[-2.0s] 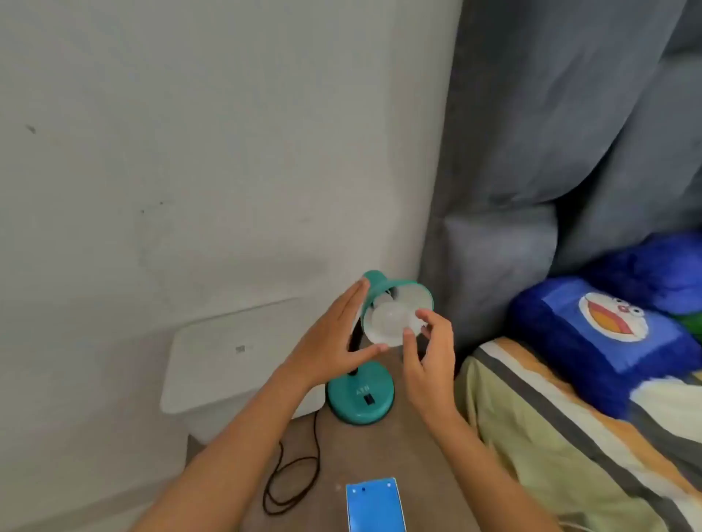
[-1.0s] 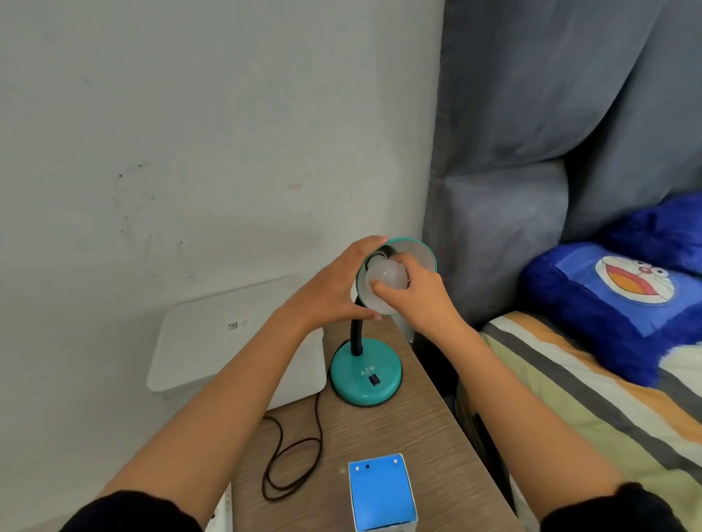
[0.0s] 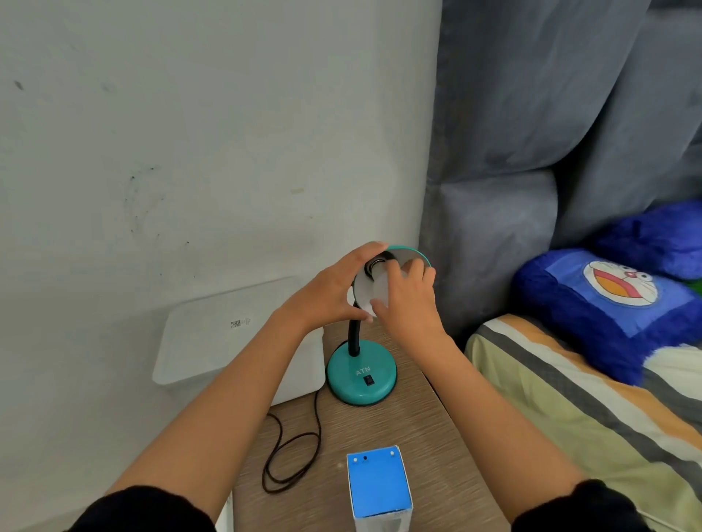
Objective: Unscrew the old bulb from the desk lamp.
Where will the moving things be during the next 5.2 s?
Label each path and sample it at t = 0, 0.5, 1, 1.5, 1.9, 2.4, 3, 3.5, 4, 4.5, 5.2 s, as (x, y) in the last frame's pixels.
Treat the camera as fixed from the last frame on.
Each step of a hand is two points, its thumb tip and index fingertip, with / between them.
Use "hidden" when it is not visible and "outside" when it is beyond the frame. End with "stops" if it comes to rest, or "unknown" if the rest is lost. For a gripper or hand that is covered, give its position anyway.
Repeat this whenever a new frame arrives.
right hand: (376, 294)/(389, 262) (371, 286)/(390, 259) (366, 288)/(388, 258) (371, 299)/(390, 260) (366, 293)/(382, 256) (367, 279)/(393, 260) (381, 303)/(378, 263) (369, 289)/(385, 256) (363, 290)/(383, 265) (382, 301)/(387, 263) (362, 295)/(396, 274)

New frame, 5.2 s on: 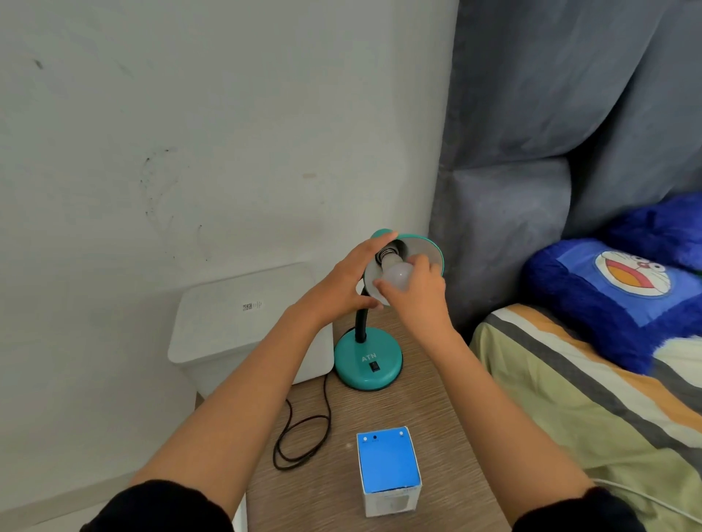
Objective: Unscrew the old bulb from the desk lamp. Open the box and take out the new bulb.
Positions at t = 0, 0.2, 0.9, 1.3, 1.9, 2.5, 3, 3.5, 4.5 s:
white light bulb: (398, 273) (395, 271) (408, 276) (443, 339) (445, 462) (436, 465) (431, 481) stops
left hand: (385, 308)/(394, 234) (384, 306)/(392, 233) (385, 302)/(389, 227) (389, 350)/(367, 296) (402, 498)/(369, 422) (399, 493)/(369, 420) (400, 495)/(369, 419) (398, 497)/(369, 418) (398, 505)/(361, 410)
right hand: (374, 279)/(408, 259) (379, 267)/(404, 266) (387, 281)/(412, 258) (420, 346)/(445, 320) (427, 473)/(445, 446) (421, 464)/(437, 426) (401, 471)/(392, 433) (399, 476)/(387, 426) (407, 407)/(404, 386)

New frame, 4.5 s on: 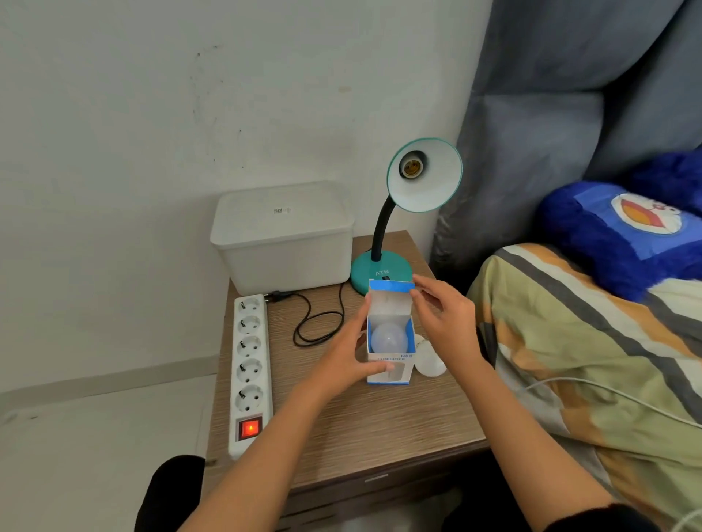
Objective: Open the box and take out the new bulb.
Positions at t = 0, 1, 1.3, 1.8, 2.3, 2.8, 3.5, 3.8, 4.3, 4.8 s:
white light bulb: (389, 339) (384, 339) (389, 333) (398, 334) (405, 331) (422, 336) (430, 293) (422, 289) (434, 312) (420, 332)
left hand: (397, 366)/(373, 292) (392, 368)/(364, 300) (395, 369)/(363, 300) (394, 370)/(365, 302) (393, 371)/(363, 301) (389, 368)/(364, 301) (386, 369)/(368, 301) (391, 367)/(370, 299) (388, 367)/(373, 314) (391, 360)/(366, 312)
right hand: (413, 291)/(413, 277) (379, 348)/(385, 330) (378, 339)/(387, 317) (382, 352)/(391, 318) (388, 340)/(397, 310) (407, 349)/(414, 323) (418, 276)/(432, 278) (409, 270)/(419, 274) (413, 298)/(424, 298) (397, 341)/(412, 321)

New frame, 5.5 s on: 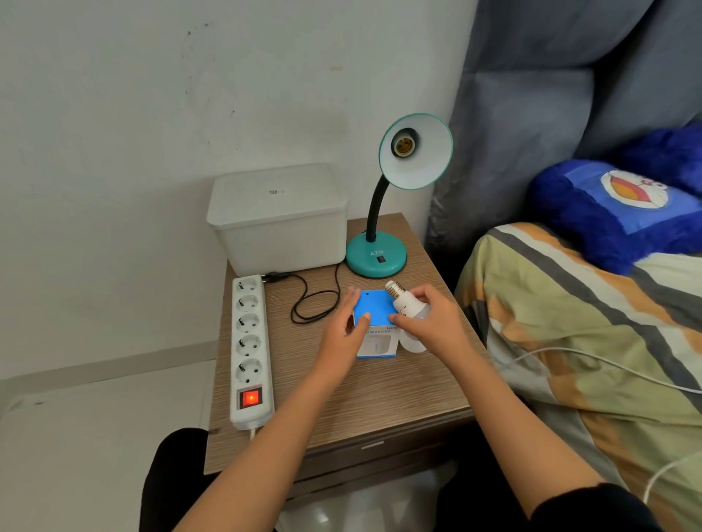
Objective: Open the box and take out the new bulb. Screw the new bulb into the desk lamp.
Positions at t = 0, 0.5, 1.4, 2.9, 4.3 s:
white light bulb: (411, 306) (411, 304) (427, 201) (411, 157) (412, 148)
left hand: (368, 314)/(357, 288) (368, 313)/(360, 284) (391, 203)/(372, 144) (400, 186)/(407, 108) (395, 184)/(403, 112)
right hand: (388, 317)/(403, 298) (388, 315)/(404, 296) (417, 180)/(429, 184) (395, 158)/(419, 152) (396, 146)/(428, 133)

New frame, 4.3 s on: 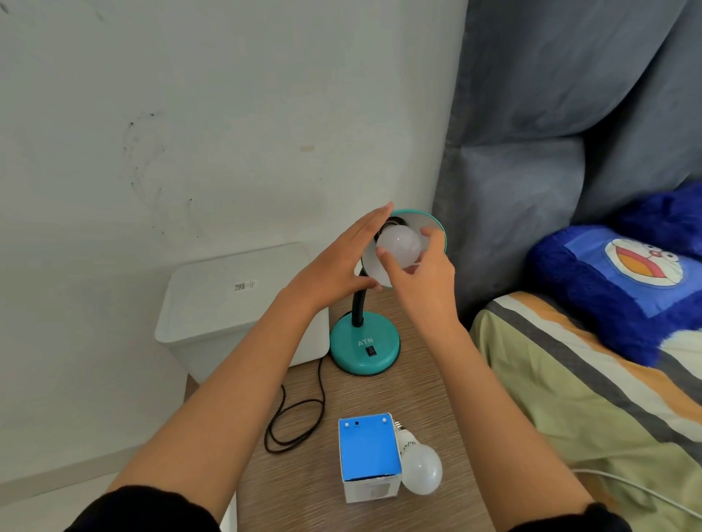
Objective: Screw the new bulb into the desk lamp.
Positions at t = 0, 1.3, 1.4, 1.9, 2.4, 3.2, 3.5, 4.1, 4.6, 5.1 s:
right hand: (380, 246)/(416, 225) (379, 239)/(402, 245) (375, 244)/(404, 239) (382, 241)/(401, 250) (378, 237)/(398, 249) (369, 246)/(405, 242) (371, 250)/(407, 234) (367, 254)/(406, 234) (378, 239)/(401, 245) (371, 254)/(408, 231)

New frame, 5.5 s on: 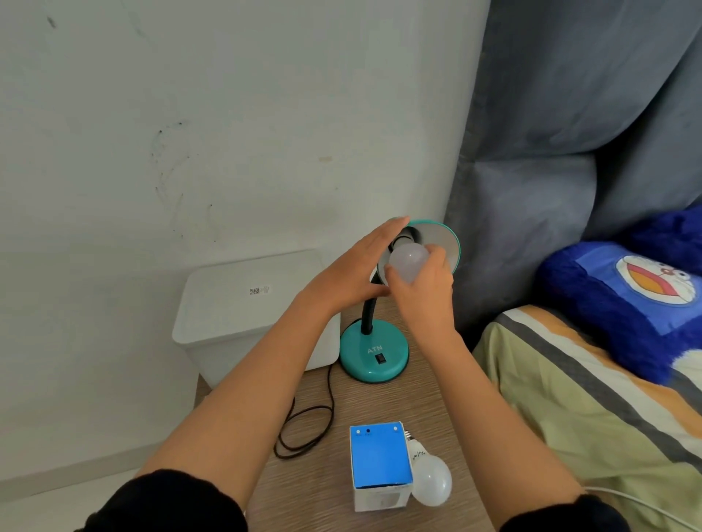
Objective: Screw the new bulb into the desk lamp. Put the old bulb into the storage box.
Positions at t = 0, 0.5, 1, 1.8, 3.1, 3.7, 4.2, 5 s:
white light bulb: (428, 475) (428, 475) (428, 475) (428, 475) (428, 475) (428, 475) (428, 475) (426, 428)
white storage box lid: (257, 293) (257, 293) (257, 293) (257, 291) outside outside outside outside
left hand: (400, 287)/(402, 217) (402, 291)/(400, 212) (321, 289)/(313, 251) (210, 309)/(195, 295) outside outside outside (314, 478)/(298, 452)
right hand: (388, 264)/(425, 244) (395, 261)/(428, 238) (372, 297)/(385, 272) (295, 290)/(320, 282) outside outside outside (425, 448)/(432, 413)

